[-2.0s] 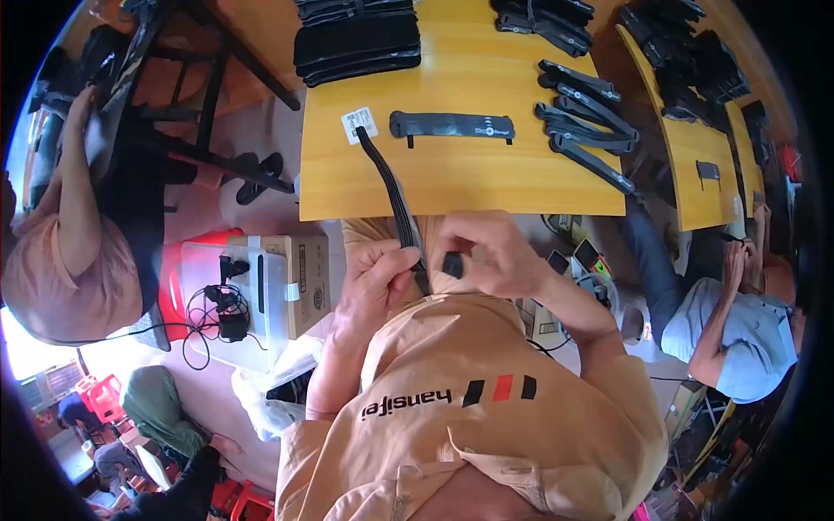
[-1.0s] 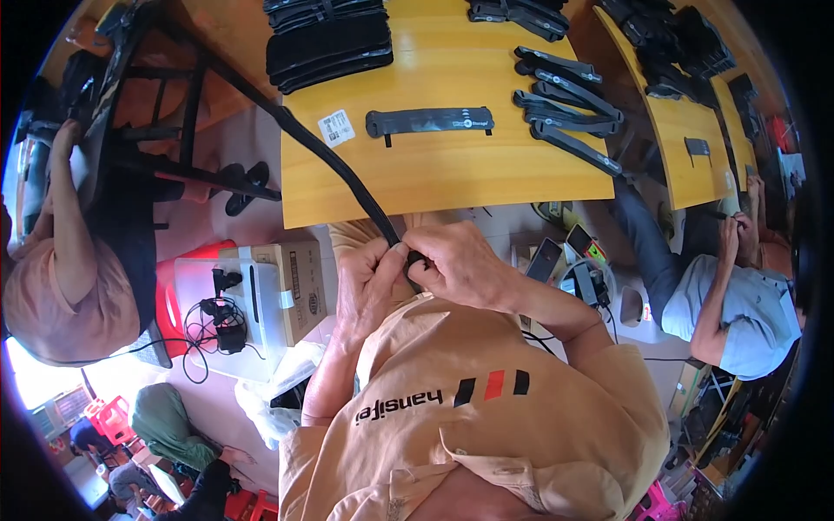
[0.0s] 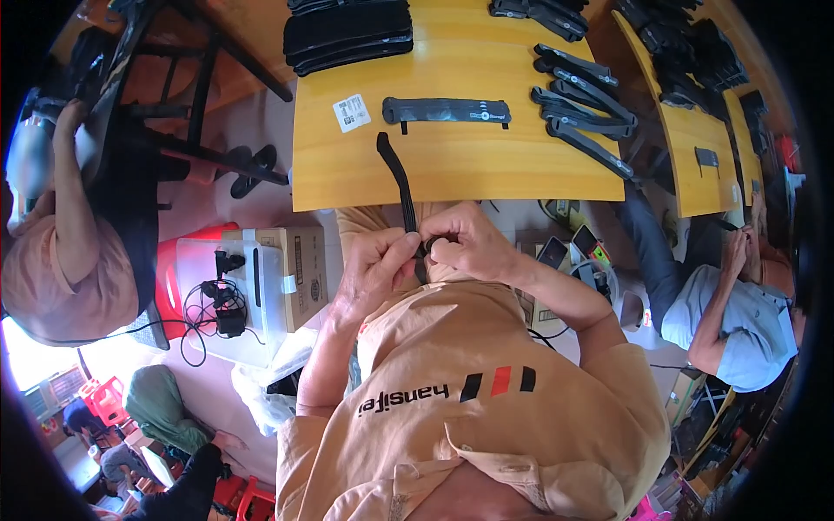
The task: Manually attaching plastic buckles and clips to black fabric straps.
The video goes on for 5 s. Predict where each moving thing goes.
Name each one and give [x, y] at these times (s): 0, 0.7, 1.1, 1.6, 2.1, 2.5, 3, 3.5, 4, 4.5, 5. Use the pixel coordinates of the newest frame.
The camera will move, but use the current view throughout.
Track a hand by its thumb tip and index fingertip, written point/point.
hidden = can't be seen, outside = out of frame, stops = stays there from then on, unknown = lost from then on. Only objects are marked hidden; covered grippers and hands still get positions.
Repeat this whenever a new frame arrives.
bunch of dark grey fabric straps: [404, 193] [398, 208] [363, 269] [250, 243] [313, 163] stops
dark grey strap with white logo: hidden hidden [510, 195] [540, 202] [493, 215] [508, 239] [460, 192] [452, 134] [451, 130] stops
left hand: [416, 238]/[409, 269] [412, 253]/[416, 290] [296, 286]/[285, 318] [222, 283]/[237, 306] [340, 191]/[363, 205] [332, 204]/[352, 220] [418, 205]/[421, 204] [393, 133]/[392, 131] [391, 130]/[386, 130] stops
right hand: [436, 248]/[430, 255] [427, 247]/[448, 274] [596, 150]/[581, 166] [588, 241]/[586, 254] [565, 223]/[554, 213] [567, 226]/[542, 211] [526, 181]/[521, 169] [520, 143]/[511, 129] [513, 133]/[515, 126] stops

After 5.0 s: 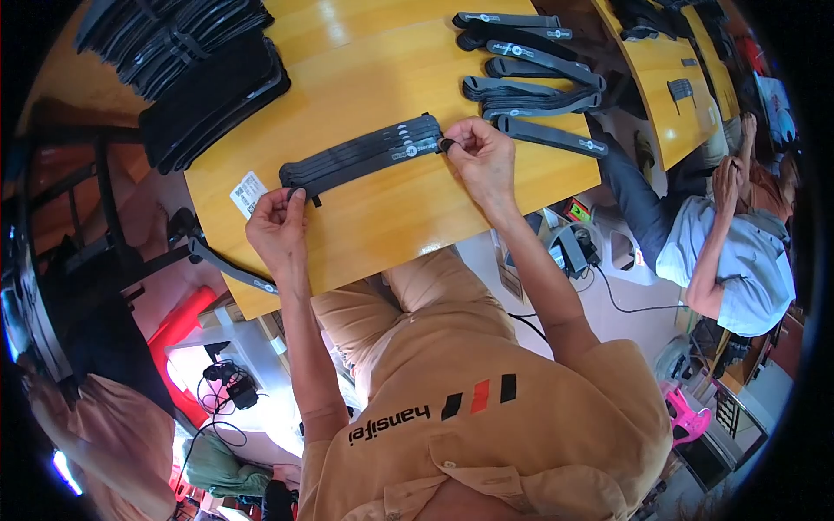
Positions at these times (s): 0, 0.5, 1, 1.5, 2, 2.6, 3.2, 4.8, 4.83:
right hand: [447, 144]/[447, 138] [447, 143]/[447, 137] [449, 142]/[447, 137] [448, 142]/[446, 137] [447, 140]/[445, 135] [444, 133]/[443, 129] [449, 134]/[446, 128] [377, 228]/[351, 200] [360, 247]/[332, 223]

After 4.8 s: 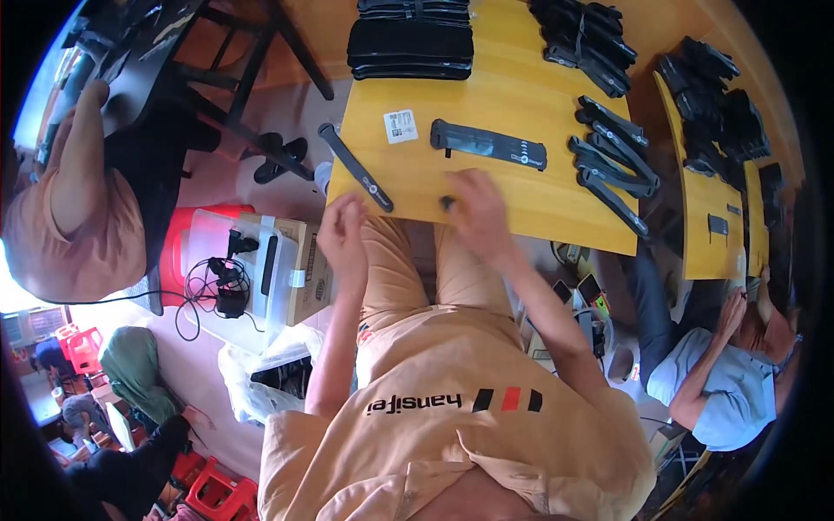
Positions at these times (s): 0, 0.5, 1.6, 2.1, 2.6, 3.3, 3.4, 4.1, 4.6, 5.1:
bunch of dark grey fabric straps: [353, 167] [373, 182] [408, 193] [405, 190] [408, 182] [402, 186] [402, 203] [393, 207] [396, 206] [405, 197]
left hand: [362, 203]/[360, 191] [382, 225]/[393, 223] [438, 229]/[437, 222] [446, 228]/[437, 221] [457, 241]/[448, 223] [448, 238]/[448, 236] [444, 240]/[447, 245] [429, 243]/[434, 259] [427, 246]/[429, 263] [436, 256]/[436, 270]
right hand: [458, 204]/[453, 171] [416, 222]/[408, 198] [476, 262]/[464, 248] [473, 261]/[466, 246] [468, 257]/[469, 241] [460, 250]/[464, 235] [456, 253]/[459, 238] [449, 246]/[442, 237] [446, 251]/[447, 241] [453, 267]/[452, 256]

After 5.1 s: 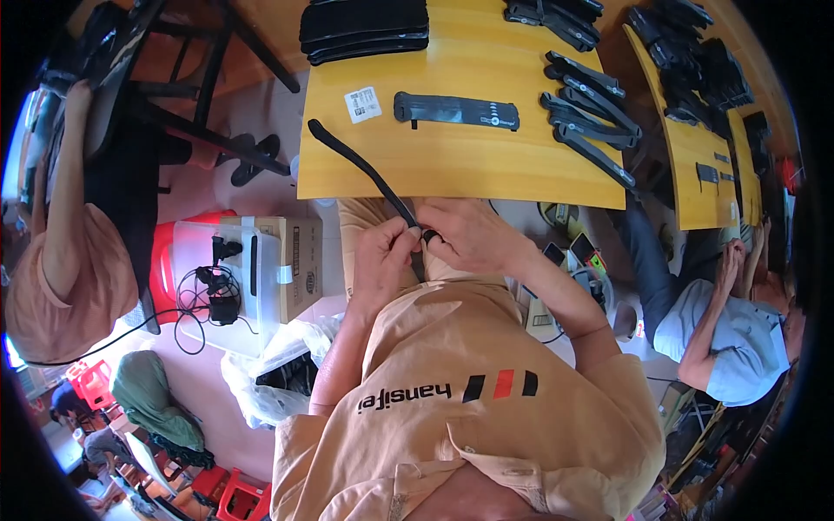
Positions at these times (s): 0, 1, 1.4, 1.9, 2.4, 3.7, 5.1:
bunch of dark grey fabric straps: [371, 173] [398, 186] [405, 181] [398, 182] [402, 196] [380, 269] [330, 147]
left hand: [413, 231]/[415, 245] [415, 227]/[414, 251] [419, 225]/[418, 250] [409, 219]/[412, 249] [410, 249]/[406, 285] [320, 281]/[305, 304] [434, 203]/[433, 191]
right hand: [432, 240]/[429, 228] [435, 242]/[440, 242] [431, 242]/[431, 237] [430, 238]/[429, 234] [432, 268]/[436, 272] [559, 180]/[554, 202] [539, 236]/[516, 212]

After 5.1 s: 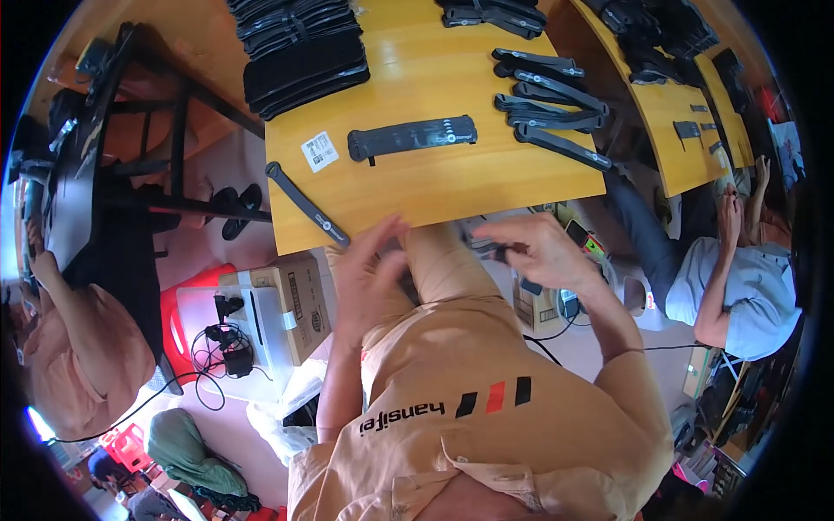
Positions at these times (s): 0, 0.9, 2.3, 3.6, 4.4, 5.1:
dark grey strap with white logo: [482, 242] [419, 159] [417, 151] stops
left hand: [400, 242]/[399, 228] [356, 168]/[356, 167] [356, 162]/[352, 166] [355, 161]/[352, 165] [355, 160]/[349, 165] [356, 158]/[340, 153]
right hand: [513, 251]/[485, 232] [489, 158]/[480, 148] [483, 146]/[484, 141] stops

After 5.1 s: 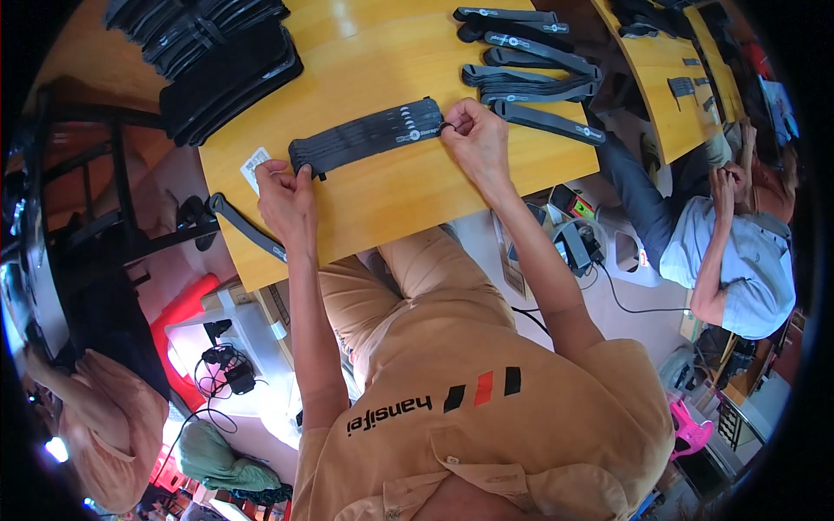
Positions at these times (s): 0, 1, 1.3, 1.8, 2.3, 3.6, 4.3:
bunch of dark grey fabric straps: [249, 231] [249, 231] [249, 231] [249, 231] [249, 231] [305, 246] [299, 249]
left hand: [305, 168]/[285, 167] [393, 156]/[368, 123] [439, 169]/[408, 120] [423, 167]/[381, 120] [373, 163]/[318, 131] [326, 268]/[340, 261] [342, 272]/[350, 260]
right hand: [448, 128]/[451, 123] [477, 130]/[474, 121] [476, 130]/[471, 121] [440, 144]/[427, 107] [426, 151]/[419, 107] [361, 282]/[345, 265] [401, 288]/[377, 286]

